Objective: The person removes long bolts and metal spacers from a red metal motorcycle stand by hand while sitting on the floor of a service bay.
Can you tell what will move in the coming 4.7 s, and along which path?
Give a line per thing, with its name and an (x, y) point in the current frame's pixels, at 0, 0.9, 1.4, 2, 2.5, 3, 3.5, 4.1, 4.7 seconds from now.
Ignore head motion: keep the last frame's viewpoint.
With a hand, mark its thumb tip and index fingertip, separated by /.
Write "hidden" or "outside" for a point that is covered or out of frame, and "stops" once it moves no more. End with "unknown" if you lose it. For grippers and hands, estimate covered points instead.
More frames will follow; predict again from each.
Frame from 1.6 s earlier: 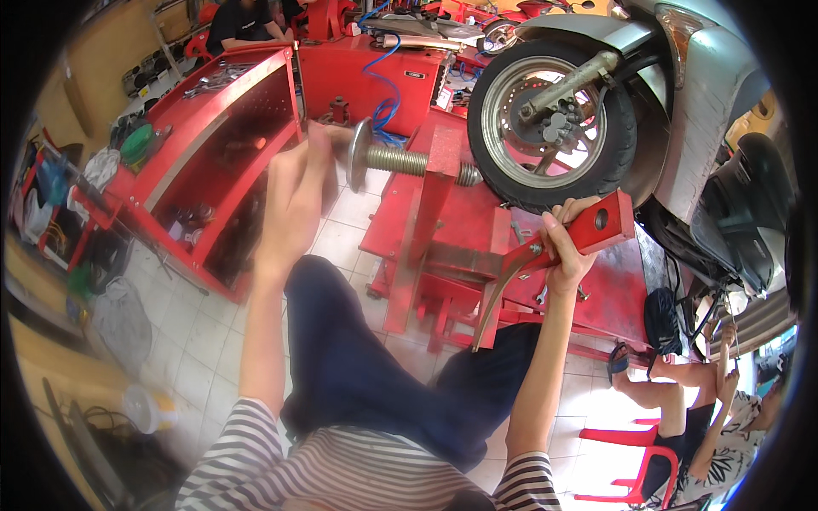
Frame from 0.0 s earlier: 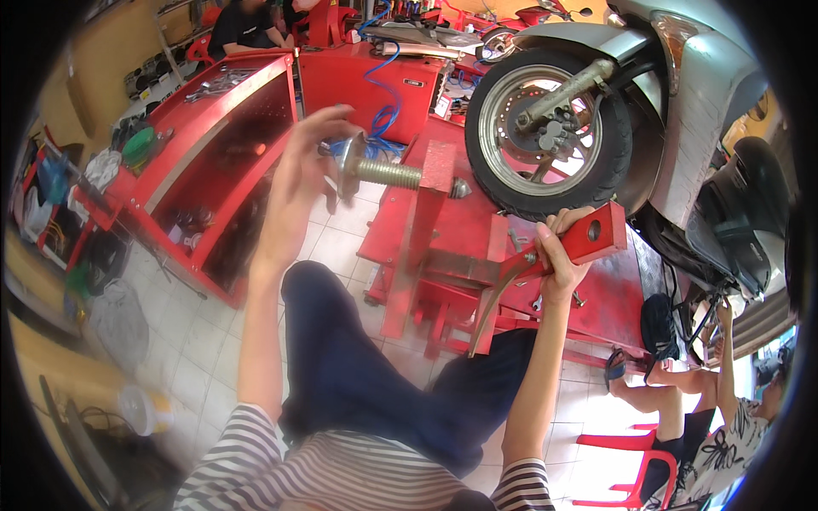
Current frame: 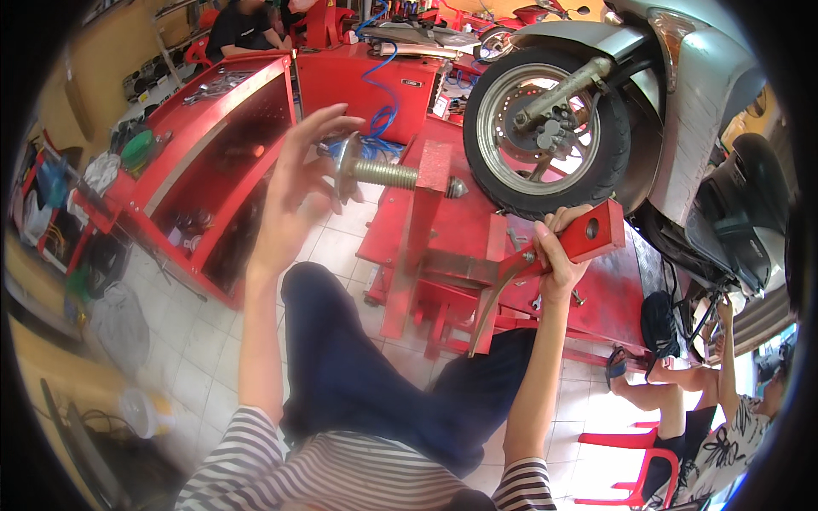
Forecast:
long threaded bolt with knob head: (383, 172) (392, 158) (392, 155) (392, 153) (394, 153) (393, 153) (398, 145) (390, 153) (384, 157)
left hand: (349, 175)/(355, 126) (365, 196)/(362, 117) (360, 189)/(361, 128) (352, 185)/(360, 111) (362, 183)/(369, 116) (360, 191)/(367, 112) (344, 158)/(350, 105) (360, 165)/(365, 113) (364, 192)/(359, 121)
right hand: (538, 225)/(563, 226) (544, 217)/(568, 220) (545, 215)/(568, 219) (546, 213)/(567, 217) (546, 213)/(569, 216) (545, 213)/(567, 216) (547, 209)/(568, 213) (543, 214)/(567, 217) (541, 214)/(564, 218)

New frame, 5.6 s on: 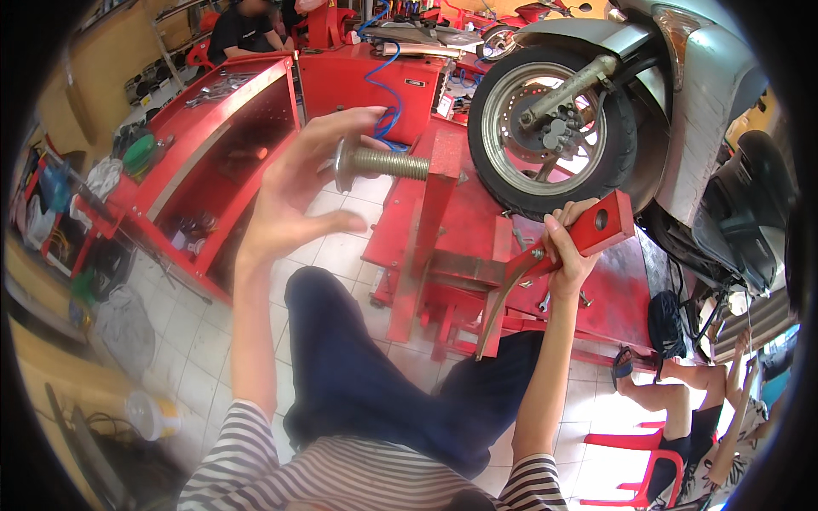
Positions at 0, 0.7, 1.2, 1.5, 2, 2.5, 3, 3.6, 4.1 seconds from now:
left hand: (372, 186)/(370, 111) (370, 183)/(372, 116) (403, 195)/(384, 135) (369, 211)/(371, 140) (390, 189)/(380, 126) (359, 148)/(373, 134) (371, 159)/(376, 133) (367, 157)/(374, 139) (373, 164)/(377, 150)

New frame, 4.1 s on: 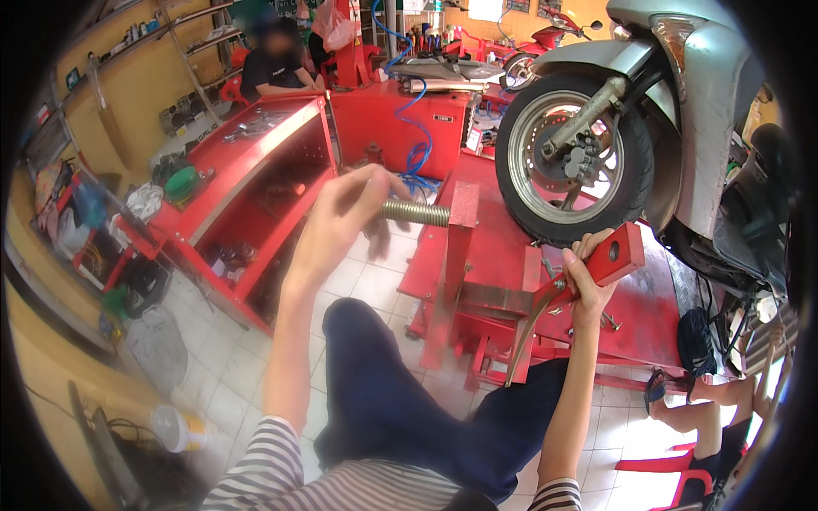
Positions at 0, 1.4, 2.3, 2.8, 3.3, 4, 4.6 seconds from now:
left hand: (402, 205)/(405, 191) (377, 172)/(400, 186) (396, 186)/(396, 189) (391, 180)/(401, 187) (397, 199)/(394, 175) (398, 198)/(395, 177) (398, 201)/(397, 197)

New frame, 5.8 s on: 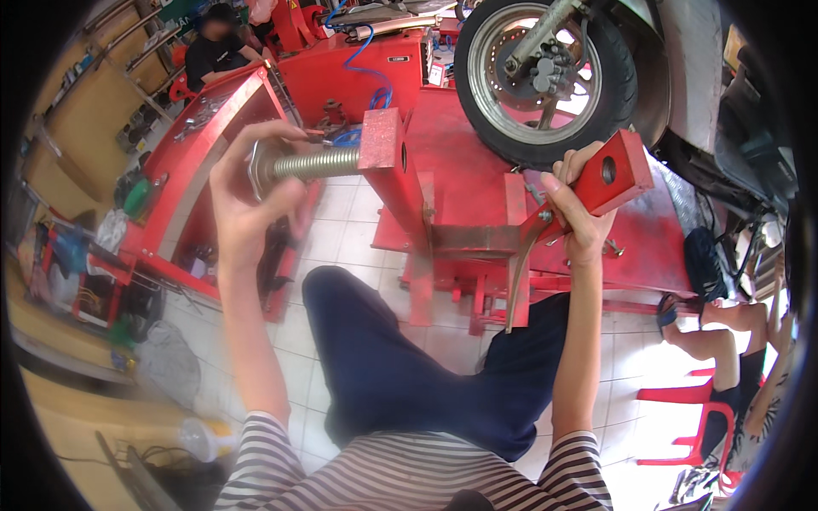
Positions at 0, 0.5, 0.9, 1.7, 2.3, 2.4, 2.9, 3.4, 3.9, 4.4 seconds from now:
long threaded bolt with knob head: (308, 165) (282, 180) (279, 181) (278, 178) (290, 180) (299, 182) (341, 184) (338, 198) (405, 227) (510, 293)
left hand: (305, 181)/(297, 135) (301, 176)/(288, 141) (309, 186)/(292, 144) (264, 148)/(290, 136) (275, 186)/(286, 132) (285, 185)/(279, 144) (303, 147)/(332, 186) (325, 186)/(348, 201) (365, 176)/(403, 198) (465, 231)/(492, 255)
right hand: (544, 177)/(572, 176) (539, 185)/(562, 178) (538, 186)/(560, 182) (540, 181)/(562, 179) (541, 183)/(564, 176) (543, 187)/(571, 181) (547, 169)/(571, 167) (546, 129)/(563, 129) (537, 100)/(551, 99) (542, 97)/(548, 88)

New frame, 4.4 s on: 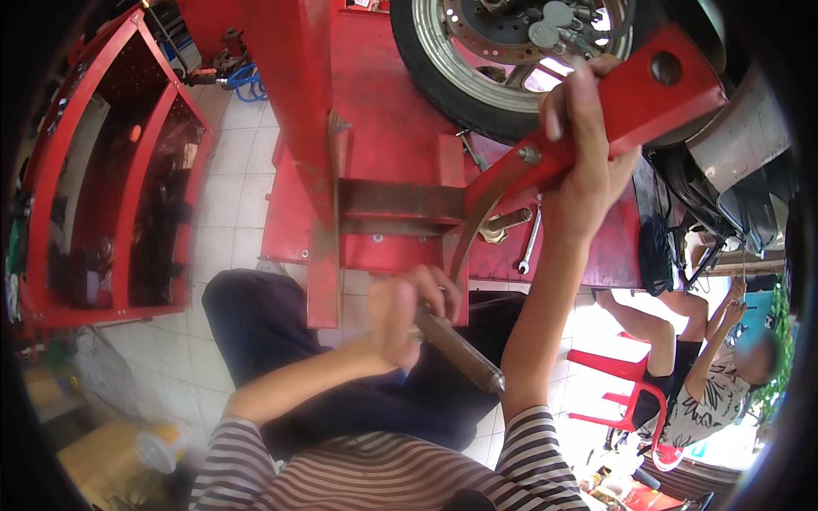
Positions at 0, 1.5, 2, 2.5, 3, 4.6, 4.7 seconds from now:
long threaded bolt with knob head: (454, 345) (529, 234) (510, 261) (507, 239) stops
silver combination wrench: (532, 236) (532, 236) (532, 236) (532, 236) (532, 236) (556, 230) (564, 232)
left hand: (393, 286)/(433, 306) (479, 376)/(478, 357) (480, 384)/(470, 367) (480, 382)/(467, 365) (479, 381)/(461, 364) (475, 363)/(457, 351) (474, 359)/(456, 348)
right hand: (583, 81)/(591, 65) (546, 222)/(567, 200) (527, 237)/(549, 217) (518, 225)/(541, 206) (548, 208)/(556, 221) (561, 212)/(566, 198) (570, 215)/(573, 198)

